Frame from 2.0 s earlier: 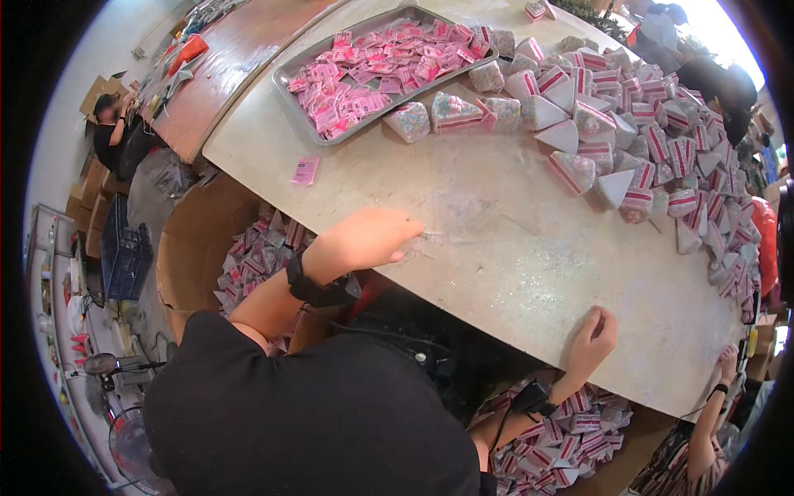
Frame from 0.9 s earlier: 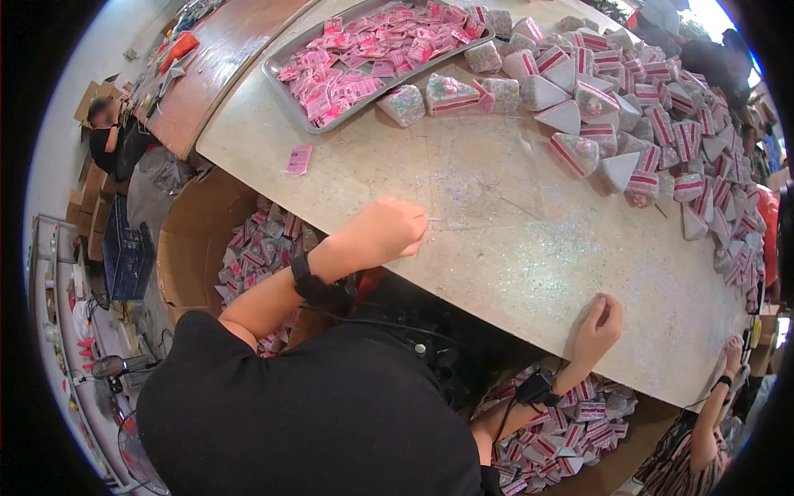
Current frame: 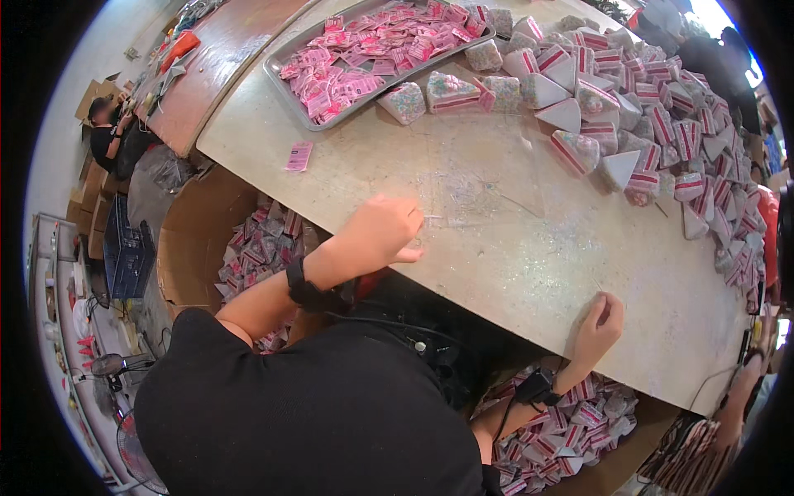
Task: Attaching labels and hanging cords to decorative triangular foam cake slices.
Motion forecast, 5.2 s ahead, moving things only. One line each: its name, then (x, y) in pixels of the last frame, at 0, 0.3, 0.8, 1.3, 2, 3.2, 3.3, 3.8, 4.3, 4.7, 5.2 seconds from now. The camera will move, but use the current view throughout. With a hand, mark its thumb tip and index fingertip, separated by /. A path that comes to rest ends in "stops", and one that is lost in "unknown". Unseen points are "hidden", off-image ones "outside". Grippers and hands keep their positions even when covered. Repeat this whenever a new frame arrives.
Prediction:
glittery foam cake slice: hidden hidden hidden hidden hidden hidden hidden hidden (603, 278) (571, 247) (568, 247)
left hand: (413, 249)/(410, 228) (409, 251)/(408, 218) (415, 247)/(413, 224) (414, 241)/(403, 225) (475, 212)/(480, 196) (399, 260)/(405, 261) (395, 257)/(401, 259) (387, 251)/(389, 251) (392, 256)/(396, 254) (367, 80)/(355, 29) (427, 61)/(472, 44)
right hand: (603, 298)/(602, 296) (603, 298)/(602, 296) (604, 298)/(601, 294) (602, 298)/(600, 296) (598, 301)/(598, 298) (557, 289)/(575, 275) (608, 350)/(621, 351) (575, 406)/(582, 424) (574, 305)/(590, 305) (581, 278)/(593, 265) (577, 279)/(593, 269)

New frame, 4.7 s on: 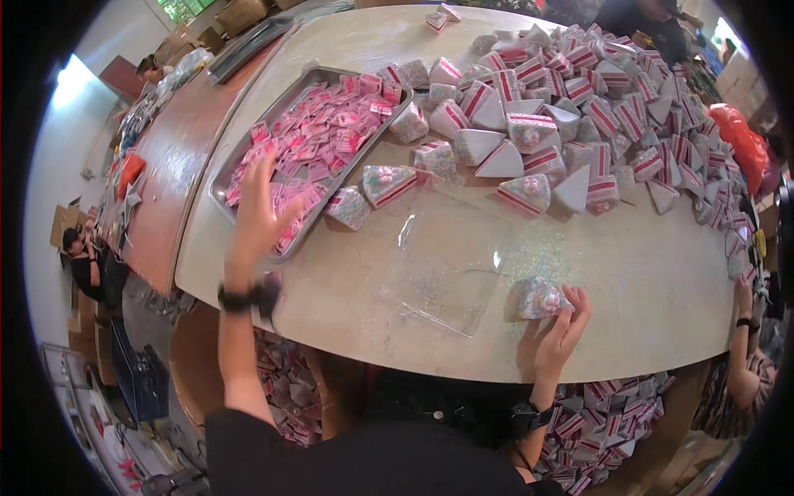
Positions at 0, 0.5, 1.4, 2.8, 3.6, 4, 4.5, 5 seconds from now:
bunch of pink paper labels: hidden (372, 114) (240, 121) (350, 280) stops
pink paper label: hidden hidden hidden hidden (347, 270) (384, 282) (453, 356) (470, 375)
thin hanging cord: hidden hidden hidden (456, 291) (459, 316) (452, 339) (431, 380) (468, 359)
left hand: (303, 198)/(273, 148) (355, 141)/(392, 106) (250, 145)/(251, 96) (394, 320)/(374, 269) (352, 278)/(347, 271) (369, 279)/(372, 292) (445, 340)/(440, 353) (467, 379)/(474, 345)
right hand: (565, 306)/(573, 288) (562, 308)/(575, 289) (552, 303)/(561, 284) (463, 292)/(468, 282) (465, 323)/(468, 314) (450, 342)/(460, 336) (437, 396)/(442, 388) (478, 390)/(483, 386)

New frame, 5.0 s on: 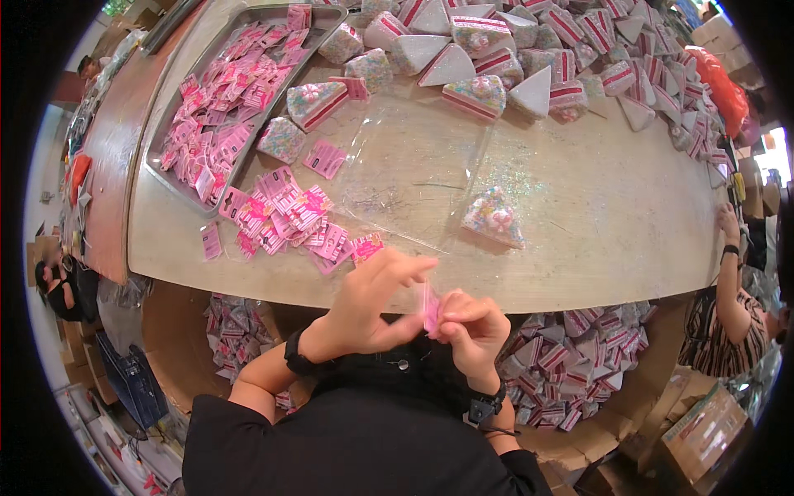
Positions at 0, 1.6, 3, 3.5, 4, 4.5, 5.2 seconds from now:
glittery foam cake slice: (493, 217) (493, 217) (535, 265) (509, 264) (511, 267) (511, 270) (452, 279)
pink paper label: (431, 311) hidden (538, 311) (520, 312) (513, 313) (505, 318) (456, 307)
left hand: (427, 315)/(431, 273) (451, 299)/(442, 300) (533, 287)/(543, 247) (504, 284)/(533, 261) (501, 284)/(532, 262) (502, 279)/(526, 264) (452, 297)/(474, 277)
right hand: (441, 329)/(448, 323) (457, 322)/(467, 317) (565, 300)/(574, 301) (526, 293)/(533, 299) (526, 296)/(532, 297) (523, 303)/(528, 305) (457, 319)/(462, 302)

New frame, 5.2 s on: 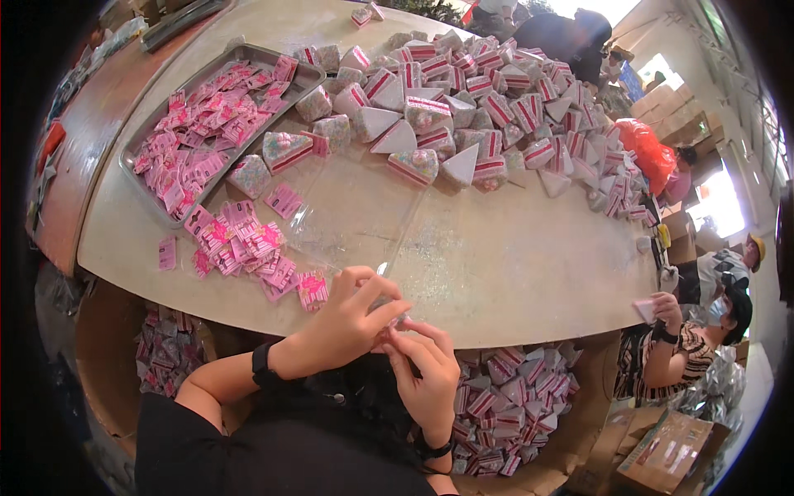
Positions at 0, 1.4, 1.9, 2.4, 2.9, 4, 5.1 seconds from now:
glittery foam cake slice: (249, 176) (255, 168) (261, 174) (435, 299) (414, 286) (423, 273) (423, 273)
thin hanging cord: hidden (363, 237) (381, 237) (452, 173) (453, 180) (440, 209) (412, 280)
left hand: (385, 329)/(405, 307) (268, 195)/(264, 157) (276, 201)/(249, 156) (434, 332)/(452, 310) (412, 324)/(409, 293) (353, 164)/(349, 150) (403, 286)/(424, 267)
right hand: (390, 346)/(395, 328) (371, 245)/(373, 239) (399, 209)/(397, 197) (449, 182)/(456, 168) (462, 182)/(463, 180) (459, 209)/(465, 209) (398, 283)/(418, 285)

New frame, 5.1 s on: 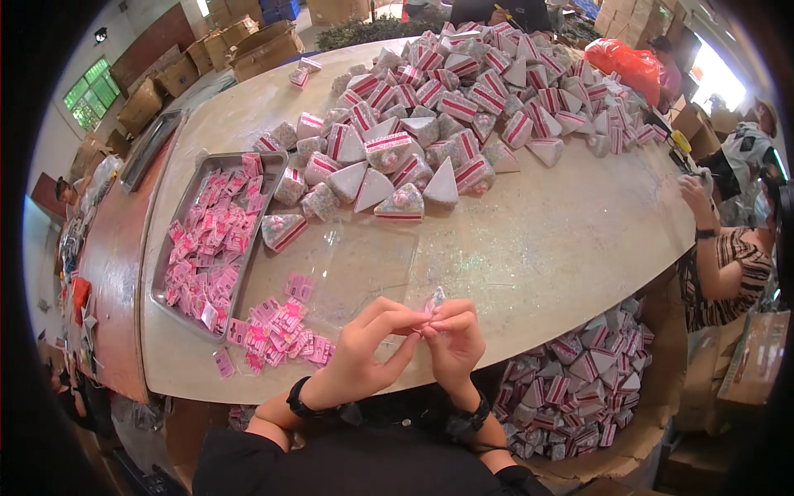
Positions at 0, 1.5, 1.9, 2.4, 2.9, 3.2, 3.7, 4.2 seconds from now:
glittery foam cake slice: (435, 301) (435, 301) (435, 301) (438, 317) (294, 276) (235, 307) (281, 297) (268, 244)
pink paper label: (426, 322) hidden hidden (504, 373) hidden hidden hidden hidden
thin hanging cord: (424, 325) (428, 379) (436, 376) hidden hidden hidden hidden hidden
left hand: (415, 335)/(425, 315) (422, 385)/(414, 382) (432, 372)/(428, 387) (447, 359)/(453, 319) (319, 305)/(299, 274) (253, 315)/(227, 288) (302, 299)/(267, 269) (283, 271)/(241, 237)
right hand: (416, 328)/(434, 325) (429, 387)/(431, 377) (439, 382)/(440, 374) (488, 366)/(492, 360) (516, 337)/(522, 334) (509, 338)/(513, 336) (592, 396)/(596, 392) (605, 373)/(607, 370)

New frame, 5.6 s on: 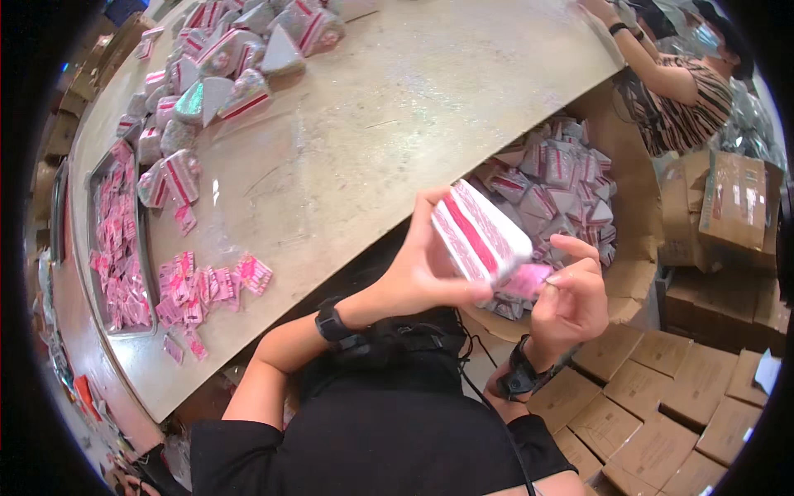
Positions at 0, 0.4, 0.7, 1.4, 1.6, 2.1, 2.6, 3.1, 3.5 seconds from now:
glittery foam cake slice: (479, 233) (424, 245) (404, 248) (397, 251) (397, 251) (399, 247) (407, 258) (412, 249) (399, 246)
pink paper label: (527, 280) (453, 279) (429, 280) (419, 281) (419, 284) (421, 274) (430, 274) (432, 283) (426, 288)
left hand: (488, 284)/(463, 195) (423, 285)/(408, 211) (407, 288)/(389, 221) (410, 290)/(390, 231) (408, 287)/(390, 230) (400, 290)/(393, 232) (405, 295)/(402, 240) (416, 294)/(412, 240) (417, 284)/(397, 240)
right hand: (540, 284)/(554, 275) (466, 284)/(472, 274) (439, 275)/(441, 274) (415, 280)/(429, 280) (415, 279)/(427, 281) (415, 287)/(430, 283) (435, 293)/(434, 285) (445, 284)/(440, 282) (433, 290)/(432, 279)

